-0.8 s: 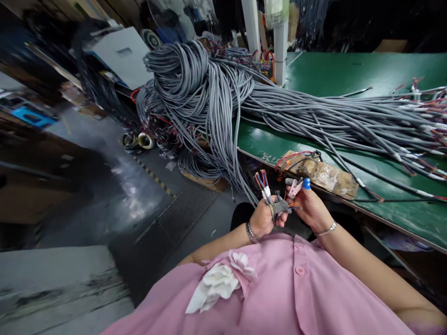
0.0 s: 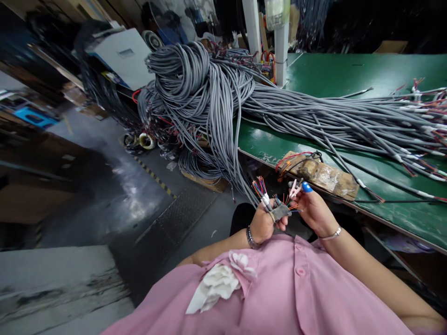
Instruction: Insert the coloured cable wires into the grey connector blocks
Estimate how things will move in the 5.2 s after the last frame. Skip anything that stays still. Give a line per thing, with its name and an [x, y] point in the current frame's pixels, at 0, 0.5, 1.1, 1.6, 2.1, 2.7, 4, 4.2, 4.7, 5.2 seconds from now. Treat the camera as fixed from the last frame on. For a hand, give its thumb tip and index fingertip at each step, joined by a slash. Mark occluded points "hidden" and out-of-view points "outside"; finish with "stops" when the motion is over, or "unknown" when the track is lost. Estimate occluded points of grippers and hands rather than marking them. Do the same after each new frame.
bunch of grey cables with coloured wire ends: [265, 199] [268, 198] [269, 197] [266, 201] [266, 198] [268, 198] [272, 203] [278, 209] [263, 202] [264, 203]
left hand: [287, 207]/[285, 214] [287, 205]/[288, 212] [289, 204]/[288, 212] [287, 207]/[286, 214] [286, 202]/[286, 210] [288, 203]/[287, 210] [291, 209]/[290, 222] [296, 218]/[295, 226] [284, 207]/[286, 215] [283, 208]/[285, 216]
right hand: [305, 184]/[295, 189] [304, 184]/[295, 192] [308, 181]/[294, 186] [308, 182]/[295, 188] [302, 185]/[295, 192] [306, 181]/[289, 190] [297, 209]/[295, 208] [291, 208]/[290, 212] [299, 201]/[296, 207] [289, 207]/[291, 209]

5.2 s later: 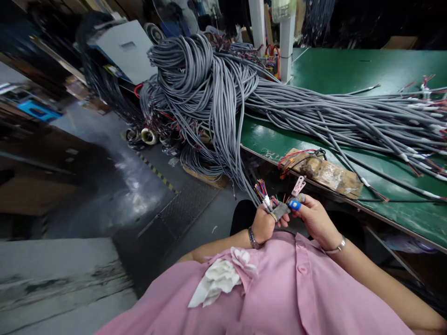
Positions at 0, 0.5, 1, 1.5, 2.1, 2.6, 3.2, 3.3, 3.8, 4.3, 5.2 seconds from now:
bunch of grey cables with coloured wire ends: [266, 200] [265, 196] [271, 192] [268, 196] [269, 195] [272, 195] [266, 195] [266, 194] [269, 193] [268, 195] [280, 209]
left hand: [285, 205]/[287, 213] [286, 204]/[286, 210] [291, 202]/[290, 210] [288, 205]/[287, 212] [289, 201]/[289, 208] [291, 200]/[291, 209] [286, 199]/[287, 206] [286, 198]/[288, 205] [287, 197]/[289, 205] [288, 200]/[288, 208] [298, 218]/[291, 223]
right hand: [291, 204]/[294, 206] [307, 184]/[295, 193] [308, 179]/[295, 187] [312, 180]/[297, 186] [309, 181]/[297, 187] [310, 179]/[295, 182] [305, 182]/[297, 183] [307, 181]/[296, 184] [308, 178]/[297, 181] [311, 180]/[298, 183] [289, 206]/[288, 207]

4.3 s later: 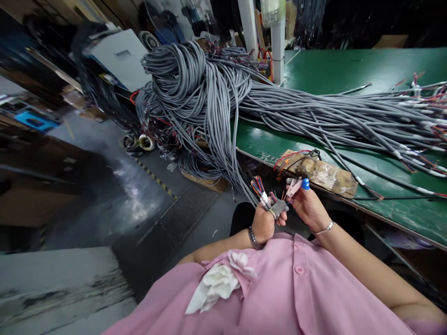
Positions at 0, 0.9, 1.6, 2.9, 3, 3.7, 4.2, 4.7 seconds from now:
bunch of grey cables with coloured wire ends: [264, 197] [276, 211] [272, 197] [272, 195] [271, 195] [272, 196] [261, 199] [269, 198]
left hand: [283, 202]/[284, 209] [294, 220]/[287, 225] [292, 204]/[290, 213] [290, 203]/[289, 212] [290, 202]/[289, 211] [291, 203]/[289, 211] [282, 199]/[279, 206] [286, 198]/[282, 205]
right hand: [305, 181]/[293, 184] [284, 208]/[284, 209] [303, 180]/[293, 191] [300, 184]/[292, 193] [300, 183]/[292, 192] [302, 182]/[293, 191] [302, 180]/[292, 188] [301, 182]/[293, 186]

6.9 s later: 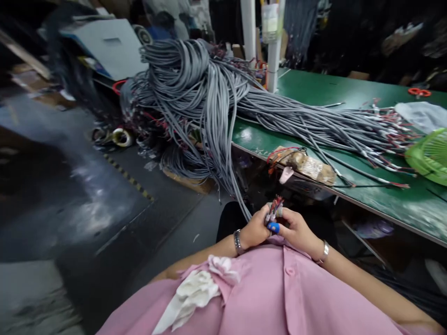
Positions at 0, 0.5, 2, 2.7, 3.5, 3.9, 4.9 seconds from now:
bunch of grey cables with coloured wire ends: [272, 213] [270, 219] [261, 212] [258, 193] [264, 195] [253, 190] [258, 193]
left hand: [280, 228]/[280, 207] [281, 241]/[282, 210] [275, 226]/[283, 219] [274, 192]/[278, 189] [277, 201]/[272, 206] [268, 195]/[276, 207] [270, 196]/[271, 204]
right hand: [272, 225]/[271, 223] [272, 236]/[265, 228] [279, 212]/[275, 214] [275, 205]/[275, 202] [276, 194]/[277, 198] [279, 196]/[276, 196] [278, 197]/[279, 200]

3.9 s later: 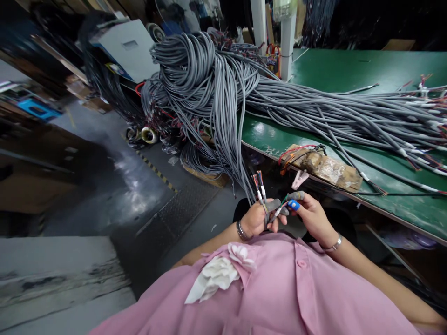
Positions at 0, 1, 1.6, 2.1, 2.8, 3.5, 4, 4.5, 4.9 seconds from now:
bunch of grey cables with coloured wire ends: [263, 195] [268, 198] [272, 198] [275, 198] [277, 201] [270, 196] [274, 185] [275, 183] [278, 184]
left hand: [279, 201]/[287, 213] [281, 202]/[282, 209] [287, 204]/[280, 213] [288, 203]/[281, 213] [290, 209]/[284, 218] [285, 203]/[281, 212] [289, 196]/[284, 202] [290, 195]/[286, 203] [292, 194]/[288, 202]
right hand: [291, 203]/[288, 201] [290, 204]/[291, 205] [291, 202]/[287, 200] [289, 201]/[291, 203] [288, 204]/[288, 205] [306, 190]/[300, 199] [306, 176]/[303, 185] [307, 176]/[303, 185] [310, 169]/[297, 176]

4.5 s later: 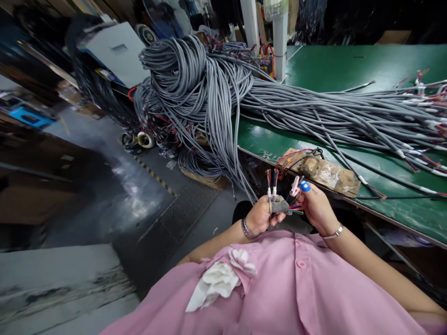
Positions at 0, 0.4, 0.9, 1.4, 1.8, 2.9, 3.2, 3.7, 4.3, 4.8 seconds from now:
bunch of grey cables with coloured wire ends: [272, 192] [275, 192] [272, 200] [268, 196] [269, 195] [268, 195] [270, 195] [272, 208] [278, 212] [277, 210]
left hand: [288, 204]/[284, 211] [289, 203]/[286, 210] [289, 210]/[283, 217] [286, 203]/[282, 212] [286, 203]/[282, 212] [285, 201]/[282, 211] [286, 202]/[282, 211] [287, 213]/[283, 222] [292, 220]/[287, 230] [292, 217]/[286, 225]
right hand: [304, 183]/[300, 192] [307, 176]/[294, 182] [309, 179]/[294, 188] [304, 182]/[295, 191] [304, 178]/[294, 184] [305, 180]/[294, 188] [305, 180]/[295, 187] [297, 201]/[295, 210] [290, 206]/[292, 213] [288, 210]/[290, 212]

